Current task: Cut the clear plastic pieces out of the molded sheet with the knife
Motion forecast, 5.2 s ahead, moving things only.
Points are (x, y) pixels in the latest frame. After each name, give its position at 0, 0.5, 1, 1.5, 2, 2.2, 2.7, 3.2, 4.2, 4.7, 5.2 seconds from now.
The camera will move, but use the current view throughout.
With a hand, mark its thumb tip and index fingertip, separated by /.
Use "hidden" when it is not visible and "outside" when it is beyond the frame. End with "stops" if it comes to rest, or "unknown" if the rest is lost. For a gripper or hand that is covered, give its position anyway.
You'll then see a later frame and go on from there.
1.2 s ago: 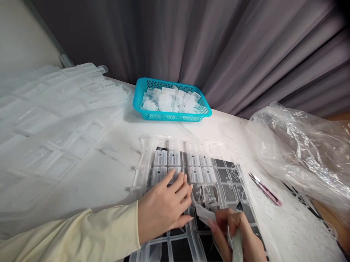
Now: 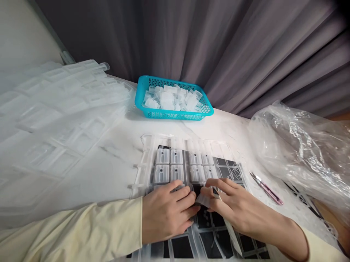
white-handled craft knife: (229, 224) (231, 240) (227, 228) (236, 219) (238, 215) (236, 220) (211, 195) (240, 209) (264, 215) (257, 214) (249, 201)
small clear plastic piece: (205, 199) (208, 209) (206, 201) (210, 190) (207, 192) (206, 193) (198, 192) (209, 190) (212, 193) (210, 192) hidden
left hand: (196, 220)/(200, 206) (197, 222)/(199, 207) (196, 223)/(199, 206) (210, 259)/(208, 231) outside/(237, 241) outside/(236, 241) outside/(235, 237) (208, 241)/(225, 229) (200, 201)/(219, 189) (201, 200)/(221, 189) (198, 197)/(217, 190)
right hand: (216, 203)/(210, 211) (215, 218)/(212, 224) (214, 207)/(213, 214) (210, 196)/(224, 193) (211, 199)/(226, 191) (213, 202)/(221, 194) (198, 183)/(200, 180) (209, 184)/(216, 177) (223, 210)/(222, 212) (218, 207)/(219, 210) (213, 200)/(219, 207)

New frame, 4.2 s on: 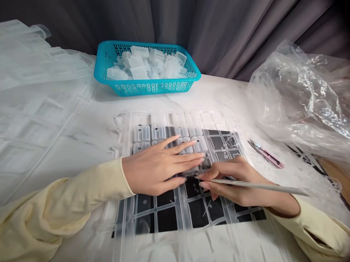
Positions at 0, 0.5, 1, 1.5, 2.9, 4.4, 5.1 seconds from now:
white-handled craft knife: (252, 185) (244, 184) (235, 172) (233, 167) (234, 176) (213, 183) (268, 191)
small clear plastic piece: (190, 170) (188, 170) hidden hidden hidden (184, 170) (212, 159)
left hand: (183, 179)/(205, 164) (185, 178)/(207, 164) (183, 175)/(203, 165) (181, 177)/(207, 164) (184, 179)/(205, 162) (181, 179)/(189, 137) (180, 180)/(190, 139)
right hand: (206, 185)/(206, 188) (202, 183)/(203, 186) (196, 177)/(203, 183) (199, 175)/(210, 181) (195, 180)/(200, 186) (199, 178)/(206, 183) (221, 162)/(234, 171)

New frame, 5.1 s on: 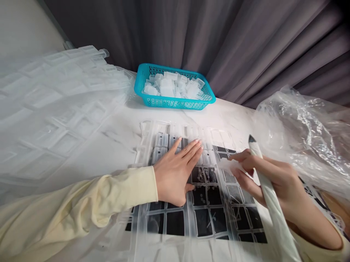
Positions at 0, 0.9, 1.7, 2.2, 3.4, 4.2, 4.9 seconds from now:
white-handled craft knife: (272, 200) (254, 86) (249, 159) (247, 164) (247, 161) (248, 162) (250, 168)
small clear plastic piece: (229, 166) (229, 66) hidden hidden hidden hidden hidden
left hand: (190, 186)/(203, 150) (189, 186)/(200, 153) (211, 156)/(211, 158) (213, 156)/(209, 160) (212, 156)/(218, 157) (216, 153)/(206, 155) (218, 152)/(206, 157)
right hand: (233, 172)/(243, 181) (242, 59)/(223, 82) (227, 149)/(232, 163) (227, 156)/(241, 163) (227, 150)/(230, 161) (228, 148)/(232, 162) (226, 154)/(239, 163)

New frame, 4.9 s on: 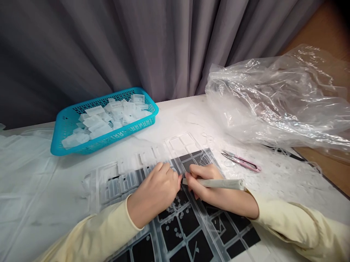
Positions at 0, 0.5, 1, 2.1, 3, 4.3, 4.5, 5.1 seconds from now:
white-handled craft knife: (214, 183) (213, 179) (217, 190) (218, 180) (223, 200) (184, 236) (184, 235) (188, 242)
left hand: (181, 177)/(171, 189) (180, 178)/(171, 190) (171, 181)/(161, 196) (133, 179)/(168, 163) (81, 184)/(118, 161) (142, 255)/(145, 253) (140, 253)/(146, 251) (138, 253)/(150, 234)
right hand: (188, 177)/(201, 185) (187, 175)/(199, 185) (184, 183)/(194, 195) (189, 176)/(207, 193) (183, 196)/(183, 209) (159, 238)/(171, 253) (160, 237)/(173, 249) (155, 237)/(171, 254)

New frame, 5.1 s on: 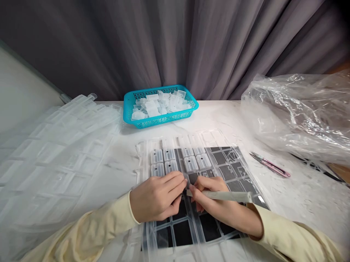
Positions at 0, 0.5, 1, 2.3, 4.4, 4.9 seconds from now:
white-handled craft knife: (220, 196) (226, 202) (205, 208) (252, 216) hidden hidden
left hand: (179, 194)/(187, 186) (190, 249)/(196, 235) outside/(209, 219) (140, 199)/(146, 206) unknown
right hand: (192, 187)/(205, 201) (195, 192)/(192, 197) (184, 206)/(190, 208) (232, 207)/(223, 177) unknown

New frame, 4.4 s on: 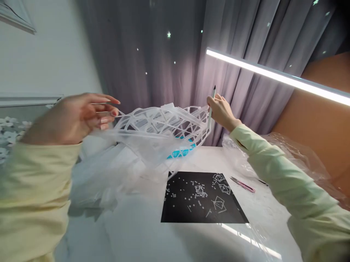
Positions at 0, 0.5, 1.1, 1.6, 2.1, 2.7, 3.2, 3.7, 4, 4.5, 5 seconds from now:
white-handled craft knife: (212, 106) (201, 118) (238, 103) (250, 126) (302, 75) (197, 151) (262, 212) (241, 251) (244, 252) (239, 252) (240, 253)
clear molded plastic sheet: (161, 135) (193, 177) (205, 157) (204, 148) (218, 126) (187, 203) (193, 195) stops
right hand: (212, 109)/(208, 109) (195, 108)/(195, 112) (218, 93)/(231, 101) (233, 120)/(251, 124) (264, 78)/(287, 83) (194, 151)/(194, 146) (235, 200)/(241, 214) (214, 236)/(226, 252) (216, 234)/(226, 250) (215, 236)/(227, 243) (215, 236)/(227, 243)

